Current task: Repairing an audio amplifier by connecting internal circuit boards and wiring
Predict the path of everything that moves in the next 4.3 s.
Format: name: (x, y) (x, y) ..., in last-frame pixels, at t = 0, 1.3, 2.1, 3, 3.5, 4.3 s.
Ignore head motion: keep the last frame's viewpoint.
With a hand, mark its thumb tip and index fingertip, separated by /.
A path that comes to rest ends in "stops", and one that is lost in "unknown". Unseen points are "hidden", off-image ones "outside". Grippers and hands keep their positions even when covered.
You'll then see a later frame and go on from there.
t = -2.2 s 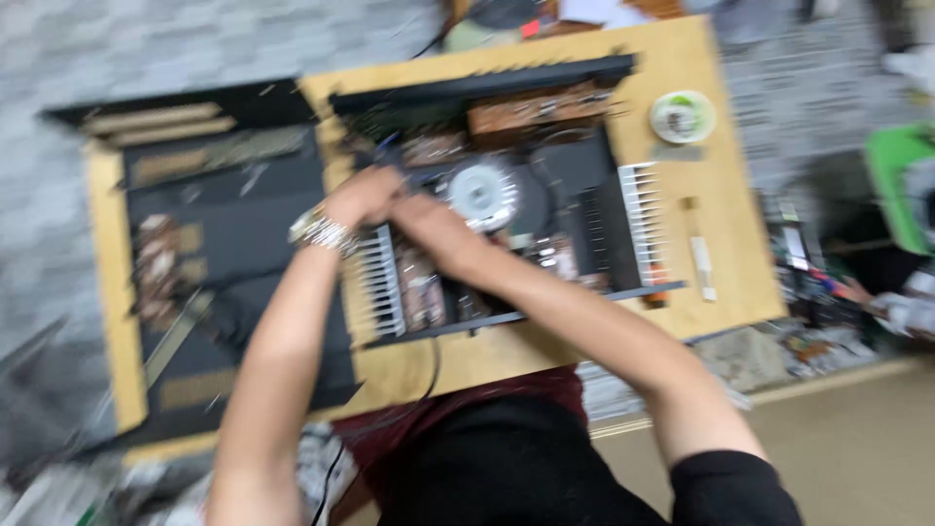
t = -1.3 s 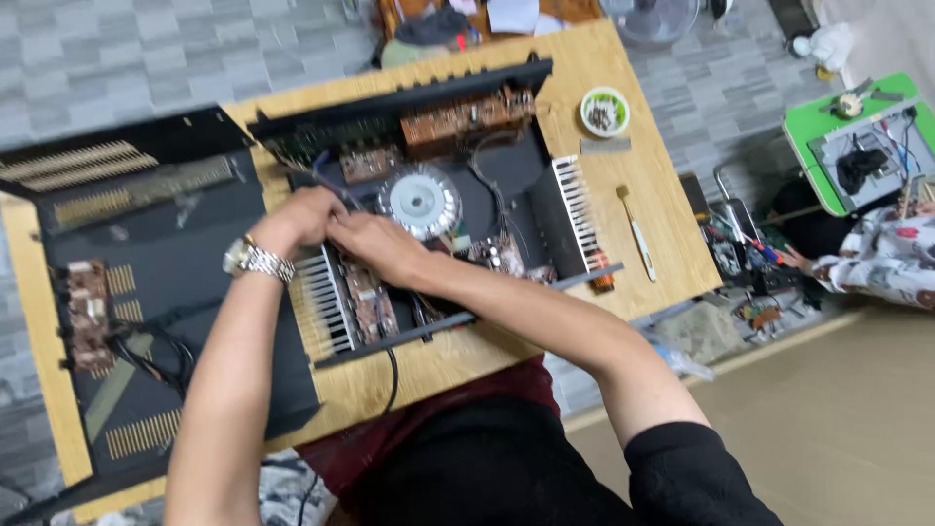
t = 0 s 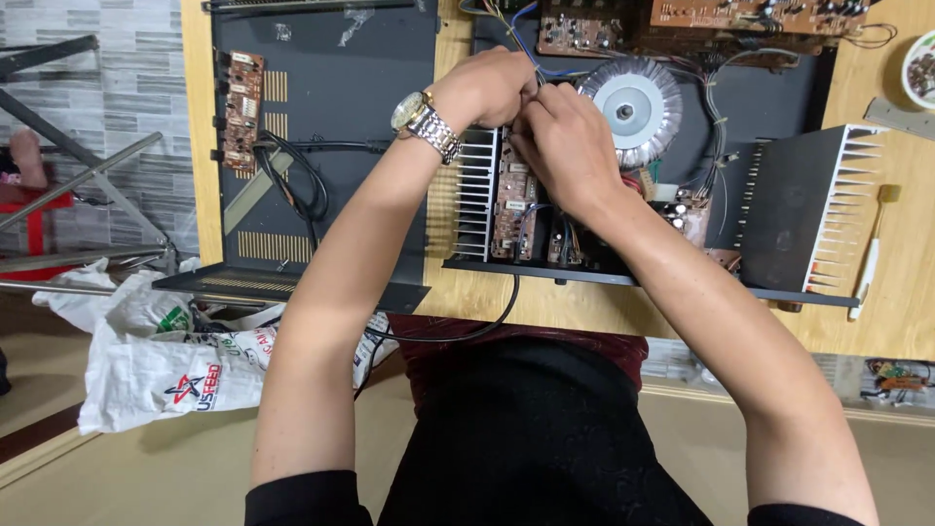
left hand: (498, 98)/(506, 114) (489, 100)/(512, 110) (489, 105)/(516, 111) (484, 100)/(522, 110) (490, 102)/(514, 115) (498, 118)/(511, 113)

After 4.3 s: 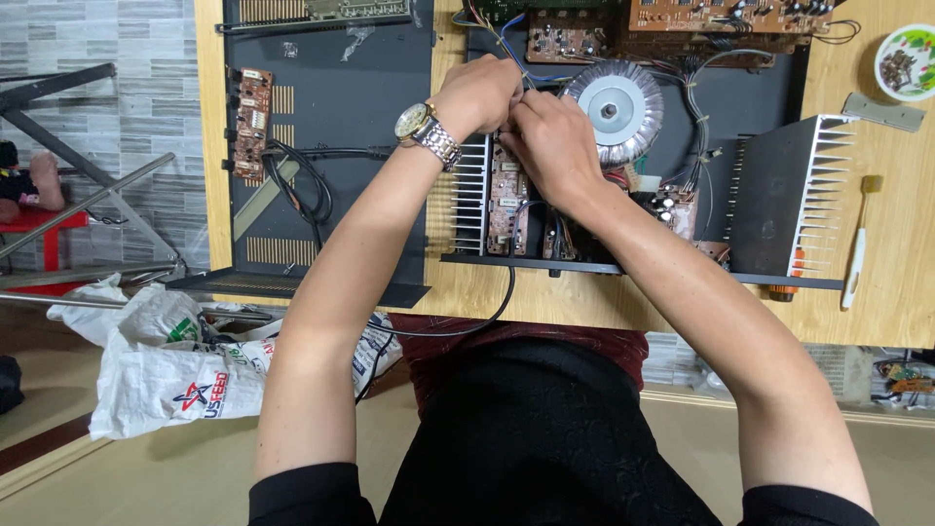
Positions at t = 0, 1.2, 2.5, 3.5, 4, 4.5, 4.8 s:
left hand: (490, 120)/(502, 115) (482, 111)/(501, 120) (477, 105)/(501, 121) (479, 104)/(515, 125) (513, 80)/(500, 109) (542, 220)/(518, 189) (526, 219)/(500, 182)

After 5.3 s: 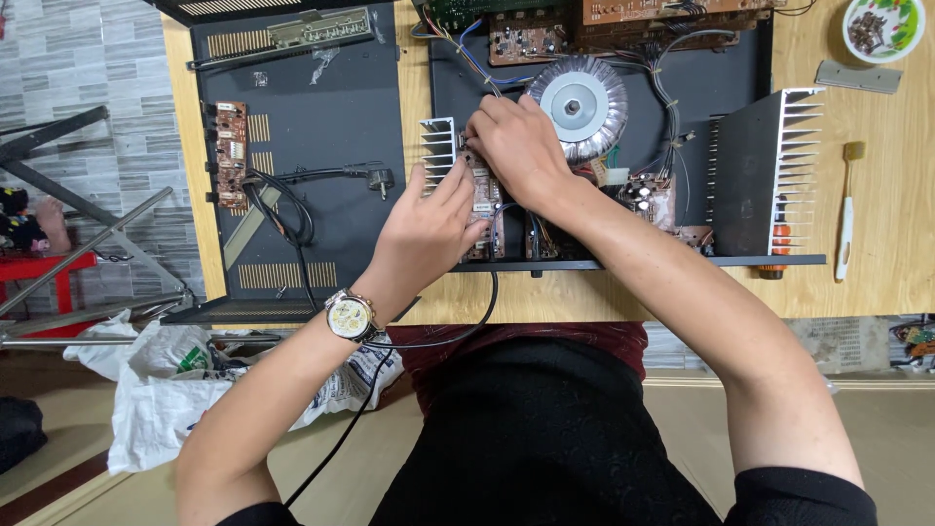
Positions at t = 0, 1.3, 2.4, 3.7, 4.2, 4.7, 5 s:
left hand: (493, 223)/(465, 180) (483, 219)/(469, 186) (487, 217)/(470, 184) (486, 215)/(467, 186) (485, 219)/(471, 186) (470, 94)/(478, 103) (482, 119)/(491, 119)

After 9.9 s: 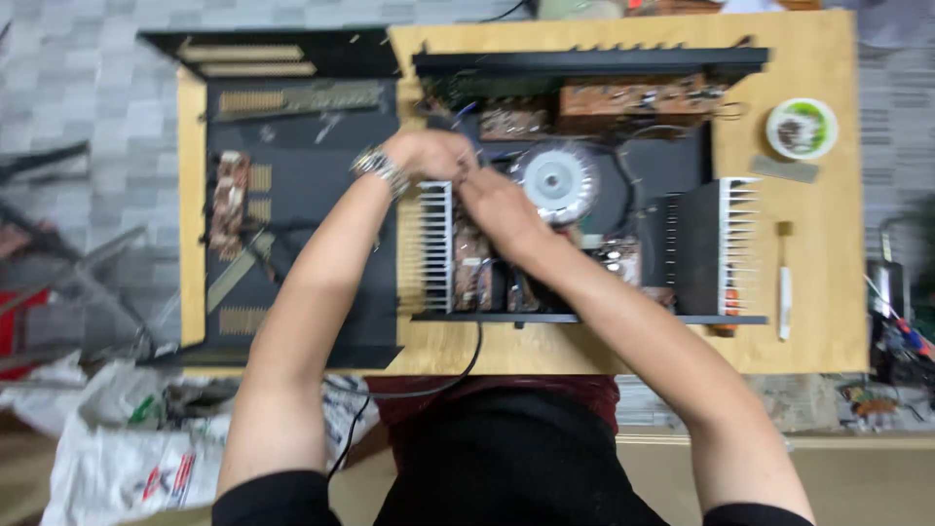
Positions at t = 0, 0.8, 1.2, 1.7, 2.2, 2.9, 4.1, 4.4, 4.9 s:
multicolored wire bundle: (470, 140) (473, 145) (472, 142) (472, 141) (471, 142) (459, 156) (466, 140) stops
left hand: (462, 178)/(471, 187) (454, 190)/(476, 195) (457, 189)/(474, 193) (460, 195)/(472, 200) (463, 200)/(472, 202) (664, 231)/(679, 228) (562, 157)/(590, 158) (467, 171)/(484, 176) (456, 166)/(479, 172)
right hand: (468, 196)/(468, 199) (467, 194)/(465, 199) (471, 190)/(468, 198) (471, 195)/(466, 196) (469, 197)/(465, 196) (443, 207)/(441, 204) (462, 211)/(451, 186) (481, 188)/(474, 178) (472, 172)/(464, 161)

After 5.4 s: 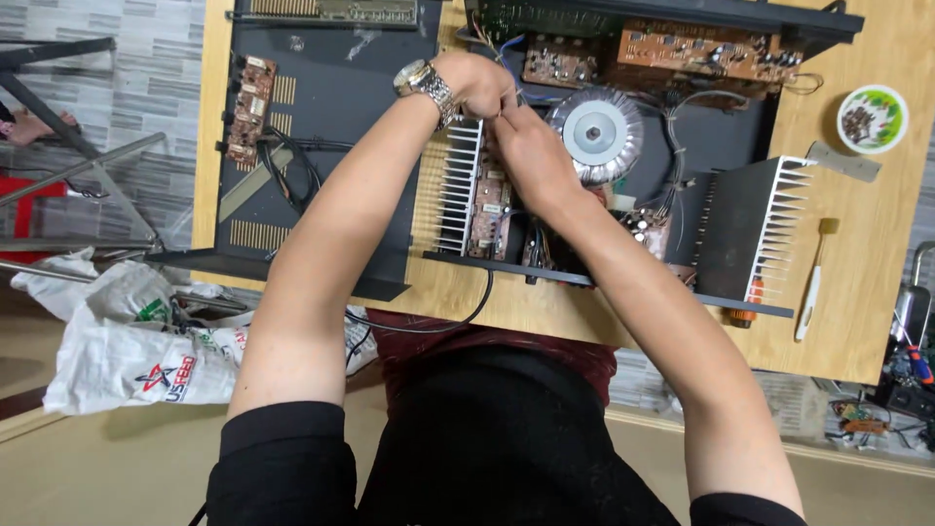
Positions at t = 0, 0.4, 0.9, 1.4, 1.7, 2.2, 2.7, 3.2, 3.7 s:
left hand: (484, 103)/(499, 125) (487, 117)/(494, 130) (429, 73)/(415, 83) (332, 99)/(318, 103) (328, 132)/(303, 117) (311, 114)/(311, 116) (308, 113)/(311, 117) (304, 109)/(308, 112) (457, 169)/(461, 168)
right hand: (502, 140)/(506, 138) (495, 142)/(502, 131) (493, 141)/(505, 137) (498, 137)/(506, 135) (497, 139)/(507, 136) (490, 153)/(506, 142) (490, 164)/(504, 150) (489, 157)/(500, 145) (476, 148)/(461, 154)

